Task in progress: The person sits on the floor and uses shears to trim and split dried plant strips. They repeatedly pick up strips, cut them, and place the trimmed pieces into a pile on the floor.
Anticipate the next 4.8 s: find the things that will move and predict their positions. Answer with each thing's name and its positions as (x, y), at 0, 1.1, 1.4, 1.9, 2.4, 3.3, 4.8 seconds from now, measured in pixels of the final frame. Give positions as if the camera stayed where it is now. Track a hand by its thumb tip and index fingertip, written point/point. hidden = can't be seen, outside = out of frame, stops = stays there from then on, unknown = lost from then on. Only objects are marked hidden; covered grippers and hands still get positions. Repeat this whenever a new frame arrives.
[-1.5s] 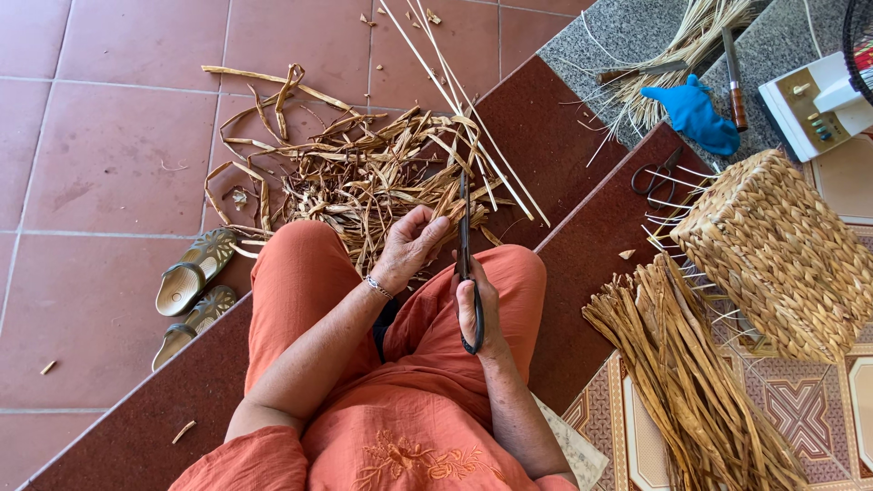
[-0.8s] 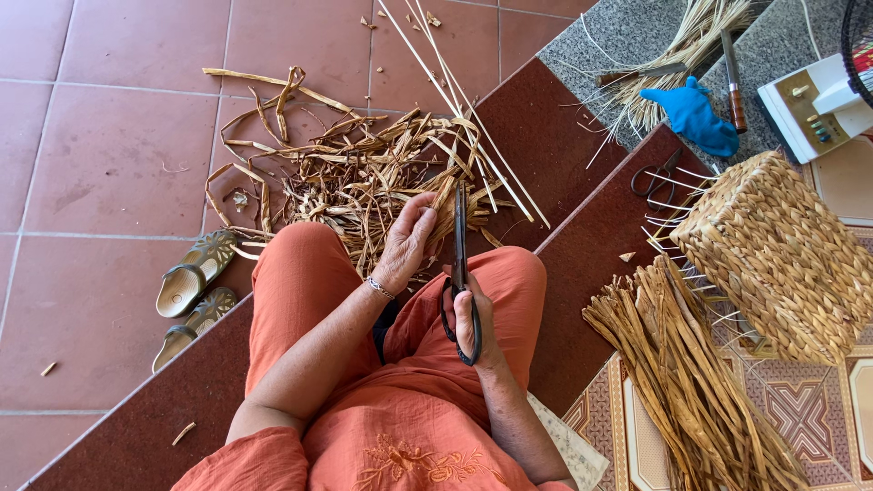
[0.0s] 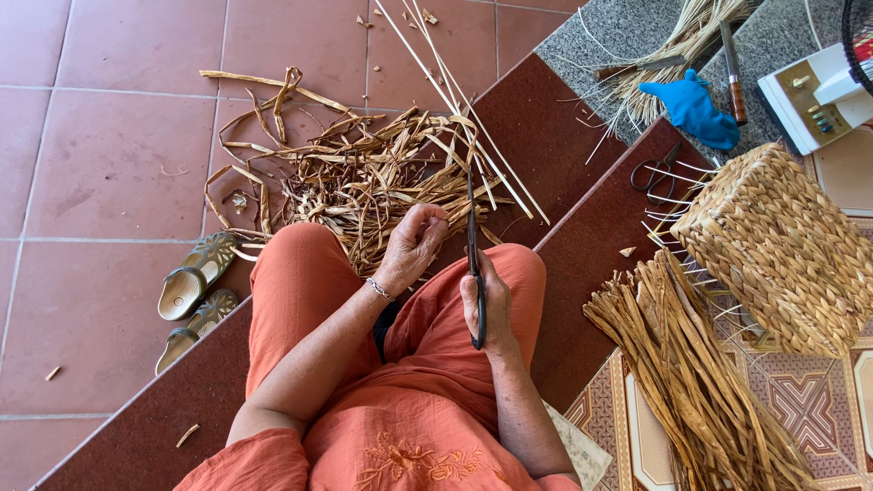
large black shears: (473, 256) (567, 311) (564, 306) (557, 315) stops
bundle of dried plant strips: (434, 232) (452, 212) (459, 210) (491, 255) (416, 210) (454, 230) (579, 187)
left hand: (445, 227)/(444, 217) (443, 221)/(449, 217) (454, 218)/(458, 216) (490, 272)/(483, 258) (425, 206)/(434, 209) (453, 248)/(451, 231) (401, 255)/(396, 261)
right hand: (469, 278)/(471, 249) (548, 326)/(583, 307) (545, 318)/(578, 296) (513, 243)/(500, 195) (438, 253)/(439, 211) (456, 225)/(443, 210) (797, 109)/(770, 102)

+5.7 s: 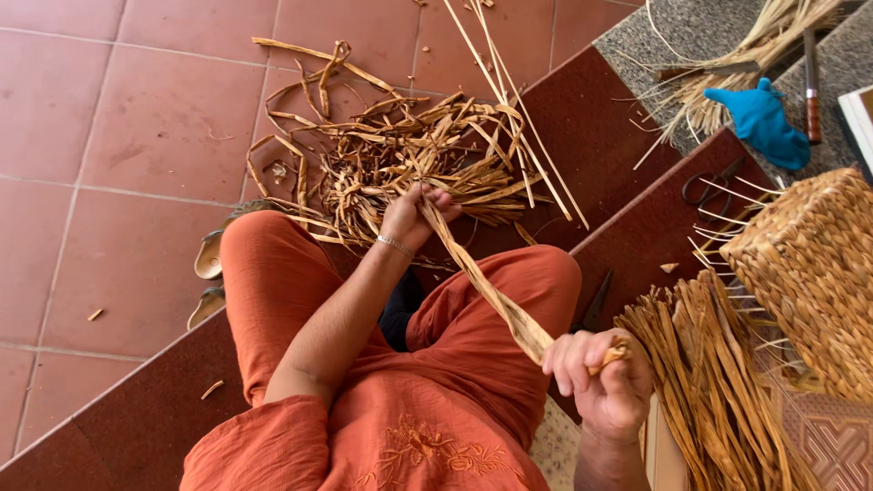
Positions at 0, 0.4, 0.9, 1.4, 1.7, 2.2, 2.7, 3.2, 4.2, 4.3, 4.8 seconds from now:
large black shears: (593, 308) (593, 308) (593, 308) (585, 325) (584, 326) (588, 329) (592, 330) (546, 290) (482, 264) (482, 266) (495, 261)
bundle of dried plant strips: (491, 289) (411, 205) (392, 173) (423, 155) (419, 151) (402, 153) (411, 158) (428, 151) (436, 161) (436, 161) (436, 189)
left hand: (418, 178)/(426, 188) (383, 91)/(395, 98) (451, 102)/(465, 104) (441, 127)/(451, 133) (443, 132)/(445, 142) (429, 132)/(434, 142) (428, 129)/(443, 146) (445, 140)/(457, 139) (449, 173)/(464, 154) (449, 171)/(464, 154) (442, 190)/(461, 189)
right hand: (618, 368)/(589, 366) (459, 336)/(455, 344) (435, 311)/(441, 279) (562, 339)/(593, 332) (568, 341)/(596, 338) (571, 346)/(606, 338) (575, 343)/(600, 337) (553, 321)/(519, 276) (470, 283)/(468, 252) (468, 285)/(465, 255) (514, 284)/(464, 251)

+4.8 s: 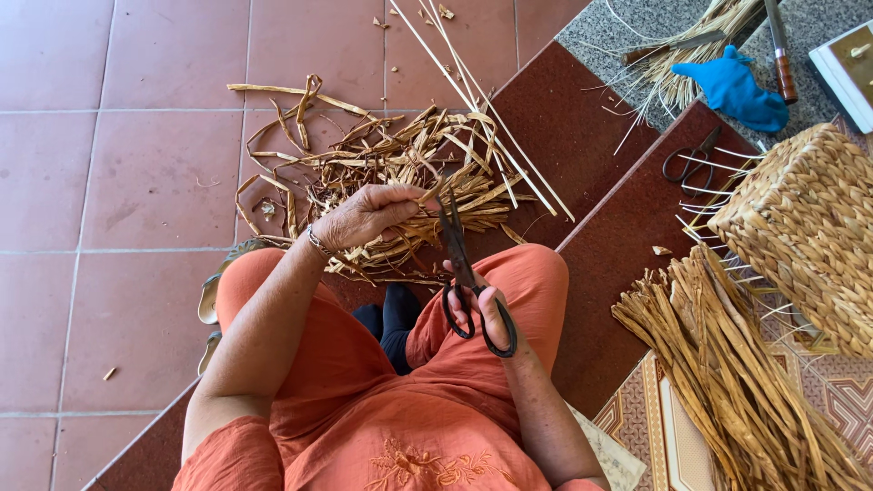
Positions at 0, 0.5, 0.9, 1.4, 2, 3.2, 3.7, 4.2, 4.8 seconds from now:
large black shears: (464, 273) (469, 259) (477, 276) (439, 281) (433, 288) (593, 307) (568, 308) (575, 311) (575, 311)
bundle of dried plant strips: (409, 207) (406, 212) (373, 179) (381, 188) (367, 172) (386, 137) (449, 160) (594, 251) (746, 427)
left hand: (414, 208)/(434, 204) (408, 215)/(426, 218) (393, 194)/(402, 177) (394, 209)/(405, 193) (386, 186)/(390, 178) (379, 150)/(403, 124) (454, 170)/(464, 142) (572, 278)/(590, 204) (476, 214)/(477, 180)
right hand: (498, 290)/(448, 263) (484, 275)/(453, 246) (497, 297)/(459, 259) (476, 288)/(419, 265) (452, 296)/(423, 280) (576, 316)/(613, 299) (562, 324)/(575, 316) (507, 250)/(529, 237) (798, 469)/(785, 465)

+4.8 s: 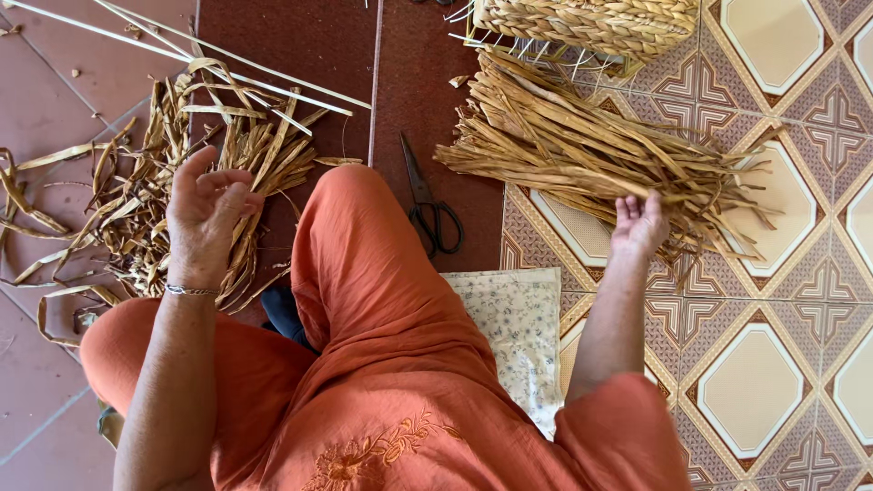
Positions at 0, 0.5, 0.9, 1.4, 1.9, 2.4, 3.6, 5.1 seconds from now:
bundle of dried plant strips: hidden hidden (245, 191) (253, 199) (230, 190) (221, 207) (371, 117) (250, 243)
left hand: (241, 187)/(213, 150) (197, 178)/(165, 158) (195, 194)/(191, 186) (259, 232)/(253, 223) (224, 216)/(224, 212) (229, 247)/(212, 230) (247, 275)/(215, 254) (246, 235)/(250, 229)
right hand: (661, 184)/(653, 188) (633, 223)/(624, 242) (519, 180)/(517, 182) (296, 169)/(288, 178) (259, 202)/(265, 205) (223, 186)/(229, 194) (451, 74)/(442, 81) (262, 257)/(271, 266)

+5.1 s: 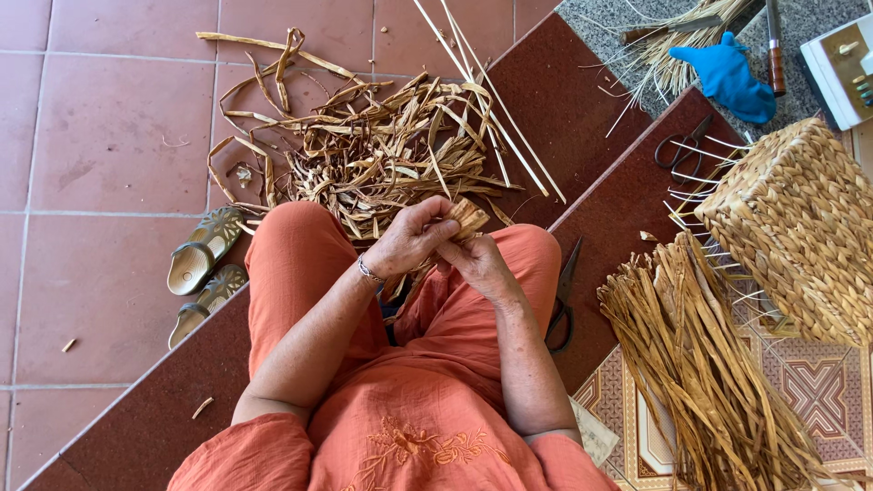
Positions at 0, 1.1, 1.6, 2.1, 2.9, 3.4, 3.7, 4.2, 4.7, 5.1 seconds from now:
large black shears: (563, 293) (563, 293) (563, 293) (563, 293) (563, 293) (559, 299) (558, 299) (569, 299) (476, 287) (457, 276)
bundle of dried plant strips: (450, 232) (489, 204) (438, 236) (409, 240) (372, 174) (395, 154) (394, 154) (373, 165) (387, 171) (396, 169)
left hand: (456, 226)/(456, 222) (453, 200)/(455, 199) (417, 174)/(427, 184) (362, 121)/(375, 132) (393, 110)/(420, 122) (413, 124)/(423, 136) (406, 145)/(415, 149) (368, 172)/(376, 172) (382, 178)/(388, 181) (387, 183)/(395, 180)
right hand: (442, 245)/(436, 254) (505, 193)/(500, 187) (429, 251)/(431, 250) (431, 300)/(434, 299) (412, 356)/(401, 289) (549, 343)/(574, 331) (545, 329)/(570, 317) (555, 314)/(583, 305) (512, 314)/(452, 285) (486, 303)/(439, 289)

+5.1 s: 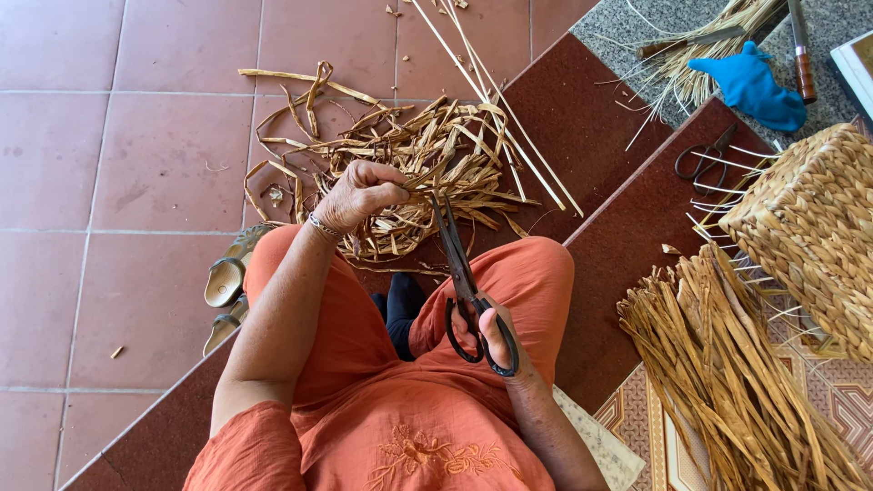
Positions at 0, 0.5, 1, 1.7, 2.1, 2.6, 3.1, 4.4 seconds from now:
large black shears: (464, 284) (468, 281) (468, 279) (482, 266) (429, 278) (441, 266) (442, 241) (463, 238)
bundle of dried plant strips: (409, 184) (418, 194) (420, 201) (379, 169) (366, 163) (366, 177) (371, 190) (373, 209)
left hand: (401, 197)/(408, 194) (413, 202)/(421, 205) (420, 200)/(424, 214) (369, 177)/(371, 189) (353, 173)/(351, 187) (357, 184)/(353, 197) (360, 198)/(357, 207) (363, 219)/(373, 223)
right hand: (494, 311)/(450, 299) (483, 311)/(450, 280) (457, 316)/(464, 265) (493, 289)/(452, 262) (464, 284)/(401, 292) (455, 268)/(417, 278) (480, 249)/(409, 253) (481, 244)/(433, 249)

